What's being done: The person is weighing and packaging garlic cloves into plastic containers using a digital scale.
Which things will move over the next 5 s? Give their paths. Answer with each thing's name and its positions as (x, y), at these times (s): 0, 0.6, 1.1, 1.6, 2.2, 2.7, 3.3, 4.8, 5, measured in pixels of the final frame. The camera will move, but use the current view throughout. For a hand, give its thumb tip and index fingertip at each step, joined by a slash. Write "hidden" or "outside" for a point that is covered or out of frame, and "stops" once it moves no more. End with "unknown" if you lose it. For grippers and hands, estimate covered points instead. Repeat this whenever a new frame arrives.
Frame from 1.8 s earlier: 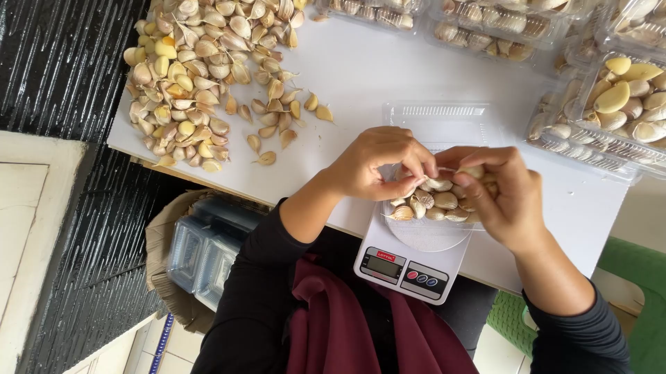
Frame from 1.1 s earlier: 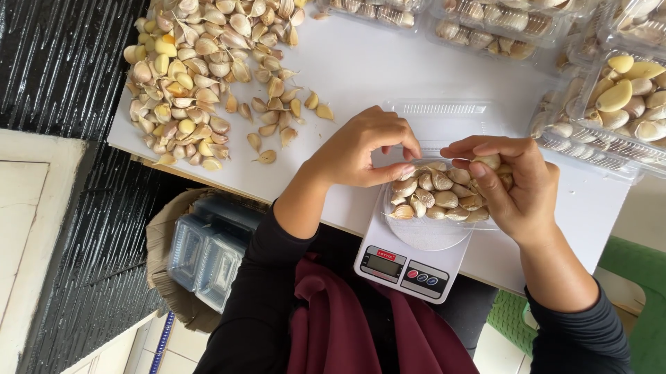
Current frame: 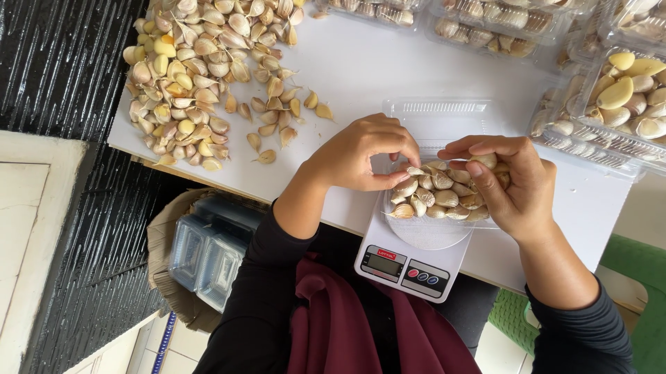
handful of garlic cloves: (486, 165) (472, 181) (500, 187) (505, 190) (513, 175) (494, 190) (496, 189) (502, 178) (492, 177)
left hand: (411, 172)/(414, 169) (434, 186)/(431, 178) (434, 191)/(441, 185) stops
right hand: (472, 164)/(478, 154) (447, 186)/(444, 171) (463, 192)/(461, 186) (472, 192)/(462, 190) (476, 190)/(485, 169) (458, 209)/(450, 189) (464, 203)/(455, 186) (482, 183)/(475, 173) (482, 192)/(469, 174)

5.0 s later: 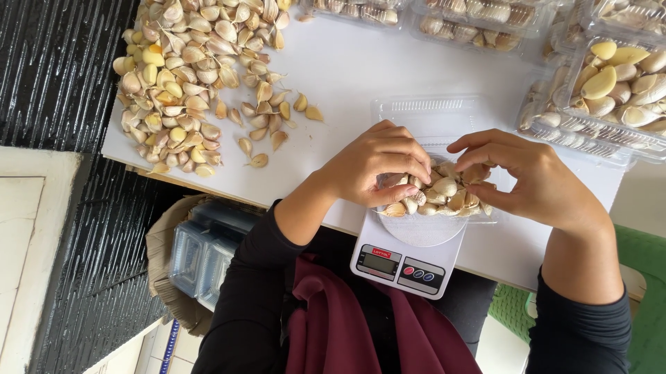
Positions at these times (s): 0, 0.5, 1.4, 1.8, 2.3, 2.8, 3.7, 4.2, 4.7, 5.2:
clear plastic clamshell container of garlic: (435, 188) (435, 188) (435, 188) (435, 188) (435, 188) (437, 189) (433, 194) (435, 186) (432, 94) (445, 87)
handful of garlic cloves: (479, 172) (486, 167) (498, 159) (484, 170) (474, 171) (474, 171) hidden hidden hidden hidden
left hand: (419, 186)/(427, 186) (420, 187)/(427, 187) (420, 184)/(426, 185) (396, 128)/(400, 135) (385, 118)/(376, 93) (384, 126)/(379, 89) (398, 195)/(406, 190) (379, 207)/(367, 162) (373, 87)/(383, 76) (388, 81)/(396, 68)
right hand: (470, 188)/(456, 170) (469, 178)/(461, 166) (487, 170)/(473, 160) (495, 175)/(486, 169) (495, 172)/(487, 173) (483, 149)/(491, 123) (534, 208)/(489, 179) (493, 207)/(497, 200) (483, 158)/(479, 130) (498, 159)/(494, 124)

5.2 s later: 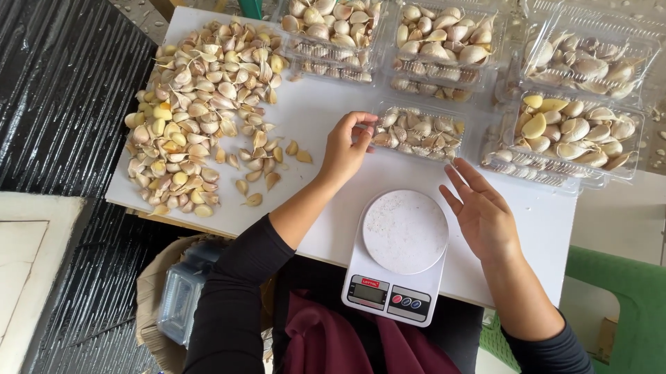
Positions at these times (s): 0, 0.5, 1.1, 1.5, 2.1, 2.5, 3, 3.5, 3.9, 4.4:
left hand: (369, 129)/(375, 119) (370, 130)/(375, 117) (370, 129)/(376, 116) (372, 129)/(376, 117) (357, 124)/(358, 113) (349, 171)/(349, 156) (196, 290)/(190, 279) (216, 326)/(208, 321) (217, 328)/(211, 322) (210, 329)/(206, 327)
right hand: (467, 191)/(460, 162) (471, 190)/(459, 163) (469, 188)/(458, 162) (470, 189)/(460, 161) (471, 200)/(457, 166) (467, 210)/(447, 206) (252, 323)/(246, 307) (223, 311)/(212, 299) (228, 304)/(212, 302) (221, 307)/(208, 310)

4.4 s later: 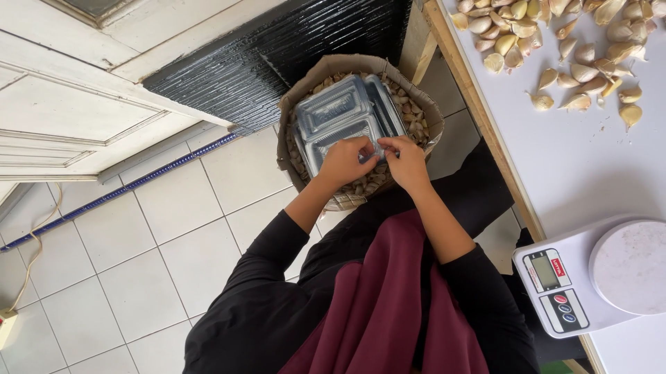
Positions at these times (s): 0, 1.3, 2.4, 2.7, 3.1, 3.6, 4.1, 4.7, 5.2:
empty clear plastic clamshell container: (338, 125) (343, 126) (497, 149) (649, 269) (665, 264) (633, 262) stops
left hand: (377, 158)/(372, 153) (354, 129)/(354, 119) (500, 243)/(510, 242) (632, 244)/(656, 233) outside outside (664, 123)/outside outside (568, 67)/(563, 3)
right hand: (389, 150)/(378, 141) (377, 148)/(370, 142) (527, 185)/(566, 147) outside outside outside outside (591, 43)/outside (545, 1)/outside

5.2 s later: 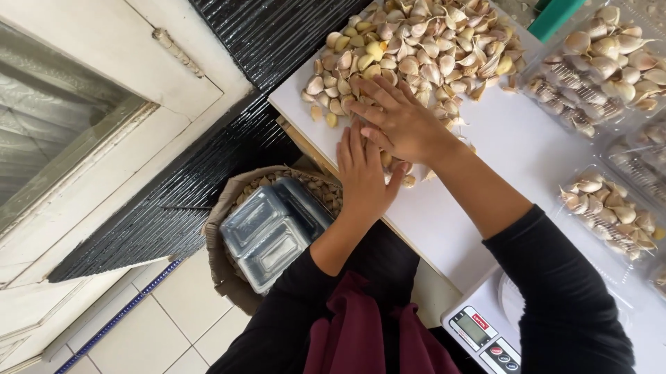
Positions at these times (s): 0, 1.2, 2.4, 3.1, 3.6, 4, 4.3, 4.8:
handful of unpeeled garlic cloves: hidden hidden (410, 146) (408, 135) (411, 132) (414, 126) (428, 123) (510, 141)
left hand: (404, 167)/(376, 128) (425, 169)/(405, 130) (382, 152)/(390, 107) (383, 150)/(390, 110) (394, 151)/(396, 112) (395, 150)/(399, 114) (396, 152)/(400, 116) (411, 165)/(411, 126)
right hand: (361, 131)/(347, 102) (426, 148)/(428, 113) (404, 158)/(404, 120) (410, 145)/(407, 118) (421, 143)/(412, 119) (417, 148)/(409, 124) (419, 131)/(411, 115) (479, 146)/(474, 137)

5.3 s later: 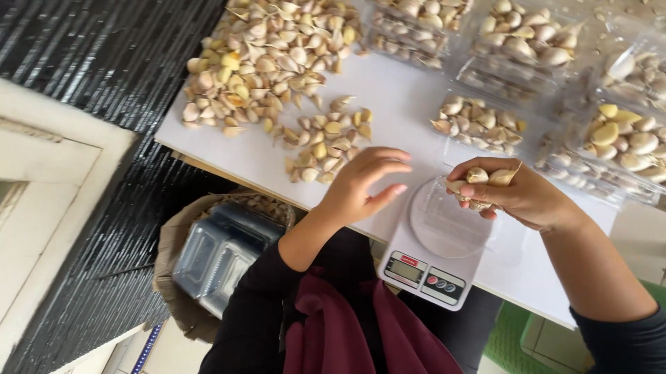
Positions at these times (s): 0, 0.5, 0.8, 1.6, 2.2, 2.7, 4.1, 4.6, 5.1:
handful of unpeeled garlic cloves: (482, 184) (506, 199) (531, 202) (507, 200) (501, 207) (516, 217) (487, 228) (496, 218) (482, 215)
left hand: (405, 186)/(409, 170) (461, 194)/(465, 189) (449, 183)/(454, 183) (470, 206)/(478, 190) (459, 204)/(458, 199) (458, 198)/(451, 195) (460, 217)/(467, 203) (443, 206)/(443, 194) (429, 212)/(432, 197)
right hand: (461, 190)/(450, 185) (479, 210)/(469, 194) (502, 209)/(491, 195) (479, 209)/(475, 201) (476, 218)/(472, 212) (488, 223)/(479, 218) (474, 237)/(464, 238) (474, 227)/(465, 223) (464, 216)/(463, 216)

